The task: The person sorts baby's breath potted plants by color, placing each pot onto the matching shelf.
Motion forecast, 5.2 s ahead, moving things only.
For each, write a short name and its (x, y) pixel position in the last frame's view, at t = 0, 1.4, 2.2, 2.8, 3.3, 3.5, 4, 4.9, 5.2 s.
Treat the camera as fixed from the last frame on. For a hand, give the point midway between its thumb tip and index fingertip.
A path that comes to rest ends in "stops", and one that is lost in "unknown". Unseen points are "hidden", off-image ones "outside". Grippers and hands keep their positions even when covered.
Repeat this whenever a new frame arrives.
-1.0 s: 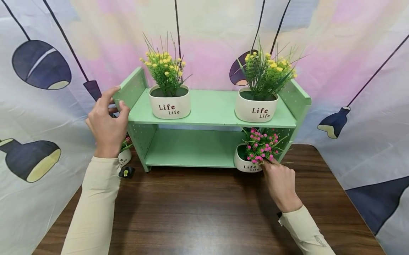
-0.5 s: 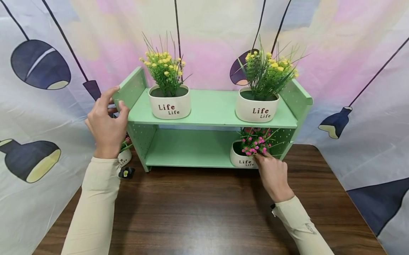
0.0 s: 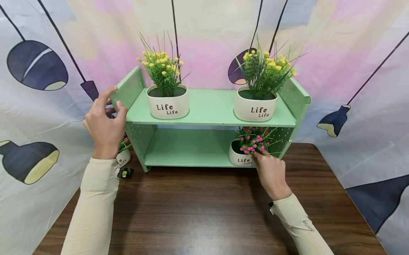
left hand: (111, 93) (111, 93) (110, 93) (110, 93) (110, 93) (110, 92) (110, 93) (100, 118) (98, 136)
right hand: (248, 158) (248, 159) (291, 138) (299, 113) (295, 109) (295, 109) (289, 124) (285, 130) (285, 130)

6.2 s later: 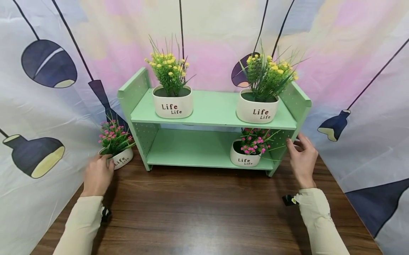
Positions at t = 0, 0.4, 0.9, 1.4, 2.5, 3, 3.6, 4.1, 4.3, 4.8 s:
white pot with pink flowers: (118, 149) (118, 149) (118, 149) (117, 155) (119, 171) (120, 176) (126, 176) (141, 170) (148, 168) (164, 160)
left hand: (105, 158) (107, 159) (108, 159) (107, 166) (104, 183) (105, 188) (112, 191) (128, 183) (133, 180) (150, 169)

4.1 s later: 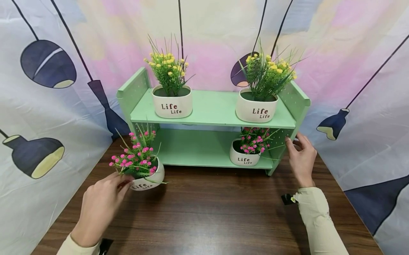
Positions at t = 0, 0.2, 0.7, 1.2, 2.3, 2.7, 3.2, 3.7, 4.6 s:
white pot with pink flowers: (142, 169) (149, 165) (165, 158) (172, 151) (176, 149) stops
left hand: (128, 183) (133, 179) (150, 169) (158, 159) (163, 153) stops

